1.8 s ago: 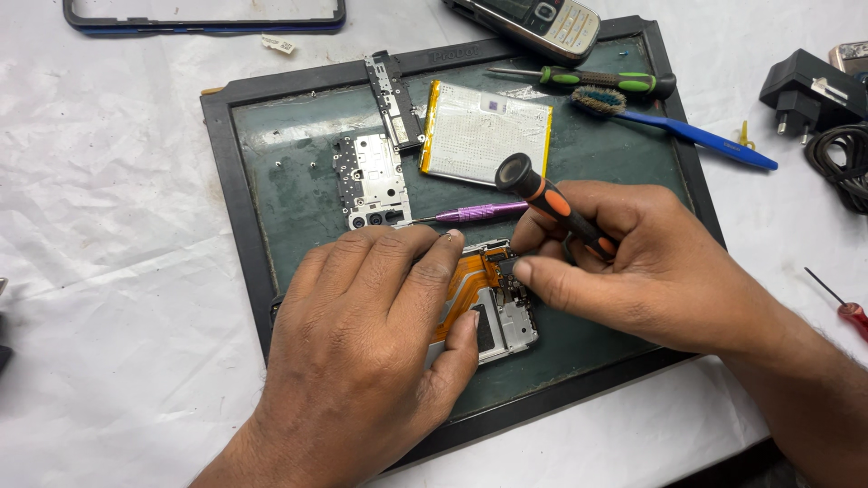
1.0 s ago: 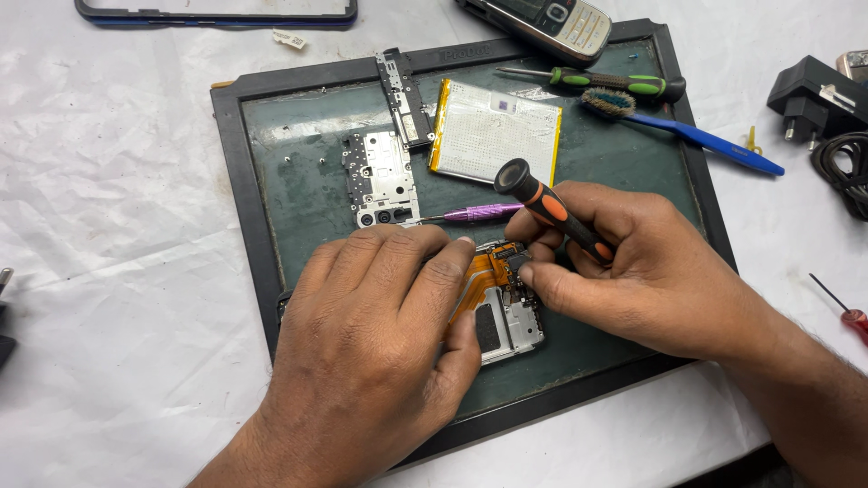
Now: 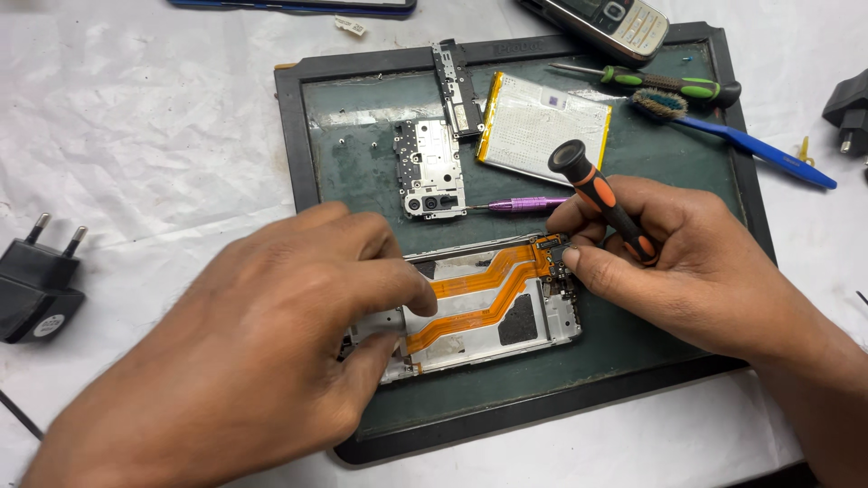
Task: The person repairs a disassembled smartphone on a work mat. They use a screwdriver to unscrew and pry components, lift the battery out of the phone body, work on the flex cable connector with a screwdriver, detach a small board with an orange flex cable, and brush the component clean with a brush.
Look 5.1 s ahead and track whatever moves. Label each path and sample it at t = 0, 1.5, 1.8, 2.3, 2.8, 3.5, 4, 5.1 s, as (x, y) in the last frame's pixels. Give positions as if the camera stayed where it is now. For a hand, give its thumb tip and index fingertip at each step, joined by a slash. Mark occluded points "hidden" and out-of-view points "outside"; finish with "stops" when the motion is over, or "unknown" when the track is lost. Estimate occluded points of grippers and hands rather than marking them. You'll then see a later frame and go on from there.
black and orange screwdriver: (621, 222) (619, 229) (621, 231) (632, 220) (652, 210) (516, 291) (504, 291) (580, 260)
small circuit board with orange flex cable: (553, 259) (555, 260) (556, 260) (561, 260) (563, 256) (565, 226) (574, 224) (514, 297)
left hand: (379, 341)/(407, 308) (389, 338)/(435, 336) (403, 342)/(438, 340) (387, 358)/(428, 352) (393, 351)/(424, 334) (461, 340)/(435, 280) (417, 329)/(415, 257) (418, 322)/(440, 232)
right hand: (574, 261)/(563, 235) (560, 257)/(551, 228) (572, 264)/(562, 239) (587, 272)/(565, 232) (596, 238)/(583, 216) (482, 348)/(489, 340) (489, 335)/(501, 335) (545, 307)/(545, 312)

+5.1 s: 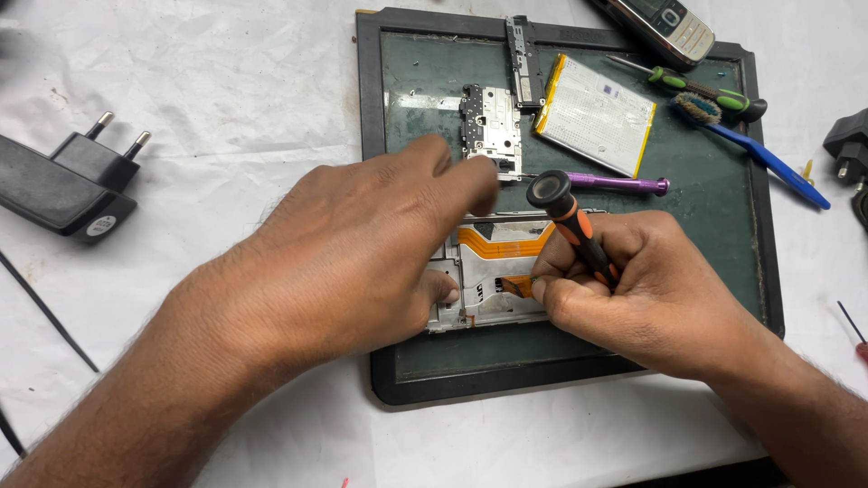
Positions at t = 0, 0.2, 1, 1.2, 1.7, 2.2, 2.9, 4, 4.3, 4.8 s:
black and orange screwdriver: (591, 253) (592, 253) (612, 244) (699, 200) (649, 226) (639, 253) (611, 261) (652, 253) (660, 253) (667, 251)
small circuit board with orange flex cable: (521, 285) (520, 286) (534, 285) (596, 244) (569, 257) (567, 253) (587, 219) (598, 229) (602, 226) (607, 220)
left hand: (431, 296)/(461, 212) (425, 279)/(478, 278) (428, 282)/(464, 288) (442, 286)/(464, 290) (501, 284)/(538, 224) (533, 280)/(517, 261) (521, 301)/(523, 253) (520, 309)/(509, 281) (521, 307)/(511, 277) (521, 307)/(511, 273)
right hand: (553, 295)/(552, 300) (549, 296)/(550, 300) (566, 291)/(574, 300) (640, 254)/(635, 250) (593, 271)/(590, 268) (568, 295)/(579, 263) (567, 271)/(571, 264) (593, 255)/(616, 280) (597, 253)/(615, 276) (603, 249)/(615, 265)

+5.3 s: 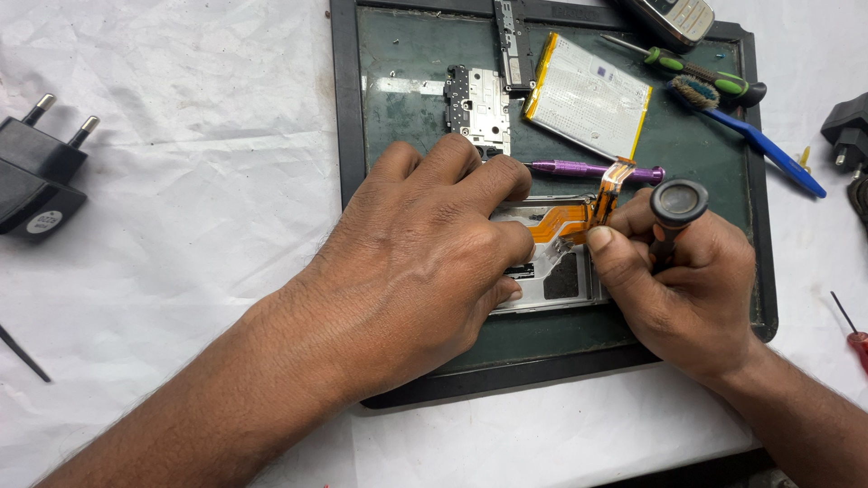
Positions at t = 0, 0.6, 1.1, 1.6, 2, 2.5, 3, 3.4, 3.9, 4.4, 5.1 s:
black and orange screwdriver: (666, 236) (675, 229) (688, 229) (707, 216) (775, 214) (821, 230) (750, 249) (730, 222) (688, 233) (660, 242) (647, 218)
small circuit board with orange flex cable: (605, 206) (612, 199) (623, 196) (652, 187) (711, 174) (747, 190) (661, 224) (634, 232) (582, 238) (556, 274) (544, 297)
left hand: (516, 298)/(502, 266) (514, 298)/(500, 268) (513, 299)/(500, 269) (513, 299)/(503, 269) (512, 297)/(504, 260) (536, 262)/(529, 222) (546, 285)/(585, 225) (549, 290)/(557, 267) (558, 269)/(543, 258) (527, 298)/(488, 229) (530, 349)/(547, 272)
right hand: (601, 236)/(609, 249) (607, 231)/(620, 248) (618, 227)/(633, 249) (645, 214)/(663, 224) (702, 196)/(714, 217) (742, 218)/(754, 239) (674, 261)/(672, 262) (672, 247)/(646, 243) (634, 265)/(601, 249) (608, 272)/(589, 284) (652, 236)/(622, 218)

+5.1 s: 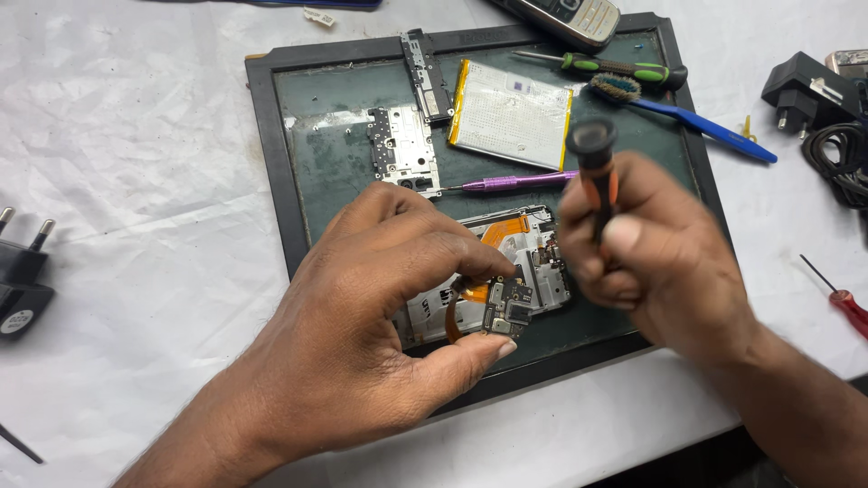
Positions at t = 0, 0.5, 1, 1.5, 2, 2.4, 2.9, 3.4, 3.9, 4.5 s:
black and orange screwdriver: (604, 210) (615, 172) (629, 193) (616, 179) stops
small circuit board with orange flex cable: (506, 306) (501, 301) (490, 296) (472, 287) (456, 265) (456, 253) (434, 241) (440, 233) (457, 253) (461, 267)
blue toothbrush: (682, 117) (682, 117) (682, 117) (682, 117) (678, 115) (684, 130) (660, 171) (574, 208) (546, 237) (547, 242)
left hand: (500, 359)/(505, 282) (496, 352)/(497, 279) (484, 343)/(484, 273) (460, 332)/(464, 257) (450, 303)/(450, 230) (456, 296)/(449, 223) (442, 283)/(432, 208) (450, 273)/(445, 193) (464, 302)/(461, 213) (461, 308)/(472, 231)
right hand: (611, 228)/(581, 213) (608, 192)/(614, 179) (622, 213)/(634, 173) (604, 213)/(622, 174) (655, 137)/(662, 105) (658, 128)/(662, 108) (613, 160)/(625, 142) (575, 210)/(568, 188) (544, 247)/(537, 221) (541, 249)/(533, 229)

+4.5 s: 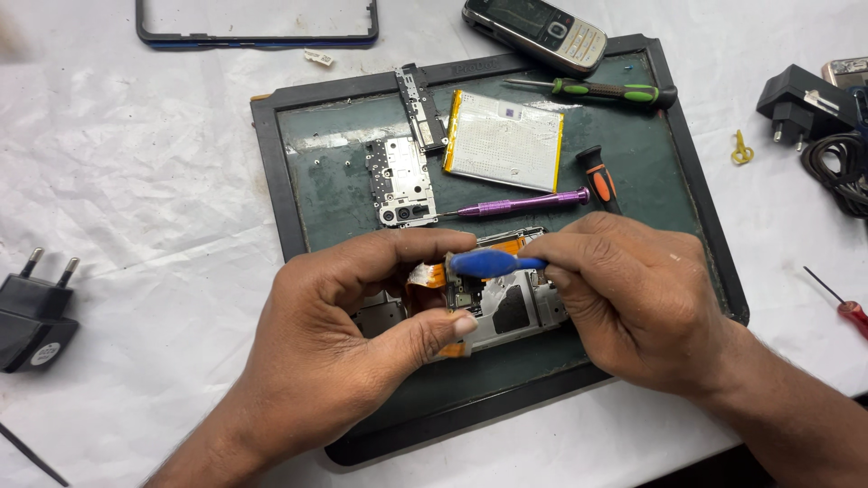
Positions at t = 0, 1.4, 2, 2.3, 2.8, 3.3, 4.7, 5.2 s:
small circuit board with orange flex cable: (462, 286) (465, 245) (470, 238) (473, 250) (462, 255) (461, 249) (461, 264) (466, 279)
blue toothbrush: (541, 264) (548, 242) (546, 251) (548, 231) (538, 250) (532, 270) (543, 267) (545, 253)
left hand: (463, 327)/(472, 251) (473, 290)/(478, 206) (477, 281)/(481, 204) (475, 294)/(484, 216) (466, 295)/(473, 216) (453, 286)/(466, 213) (455, 314)/(469, 233) (462, 322)/(479, 247)
right hand: (542, 265)/(533, 246) (547, 227)/(542, 221) (544, 243)/(541, 234) (542, 229)/(543, 219) (530, 250)/(532, 236) (525, 268)/(523, 253) (533, 263)/(533, 245) (542, 248)/(546, 230)

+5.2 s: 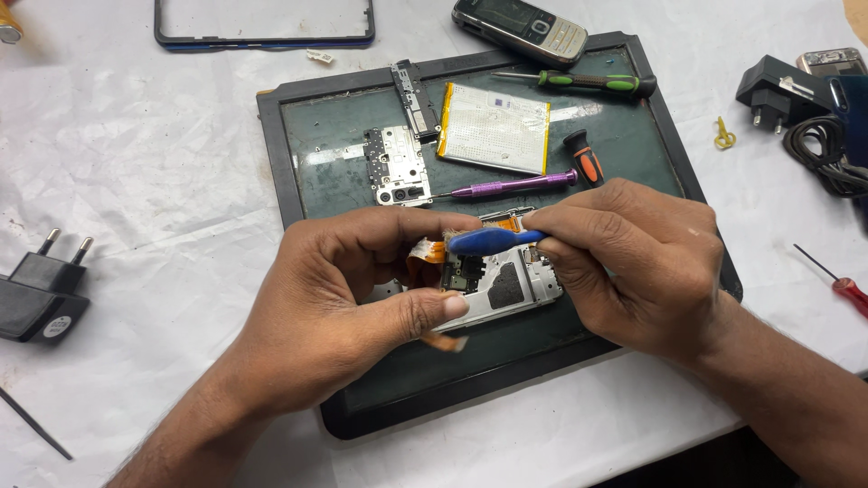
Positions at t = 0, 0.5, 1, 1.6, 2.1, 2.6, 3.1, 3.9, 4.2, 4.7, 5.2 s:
small circuit board with orange flex cable: (462, 266) (451, 249) (445, 240) (450, 249) (464, 256) (495, 278) (503, 268) (524, 253) (509, 266) (488, 260) (490, 277)
blue toothbrush: (538, 236) (535, 236) (531, 260) (535, 242) (590, 262) (579, 300) (575, 262) (560, 209) (557, 230) (561, 242) (568, 252)
left hand: (460, 307)/(475, 236) (450, 287)/(462, 210) (448, 282)/(456, 204) (450, 287)/(461, 213) (468, 303)/(473, 227) (495, 317)/(498, 259) (491, 314)/(494, 263) (474, 322)/(507, 249) (488, 314)/(501, 251) (475, 293)/(491, 221) (476, 314)/(486, 250)
right hand: (535, 234)/(539, 217) (531, 241)/(527, 226) (524, 263)/(518, 248) (530, 247)/(528, 233) (531, 270)/(541, 227) (520, 286)/(522, 252) (535, 275)/(536, 255) (559, 252)/(537, 247) (548, 268)/(545, 271) (520, 279)/(512, 250) (539, 282)/(521, 247)

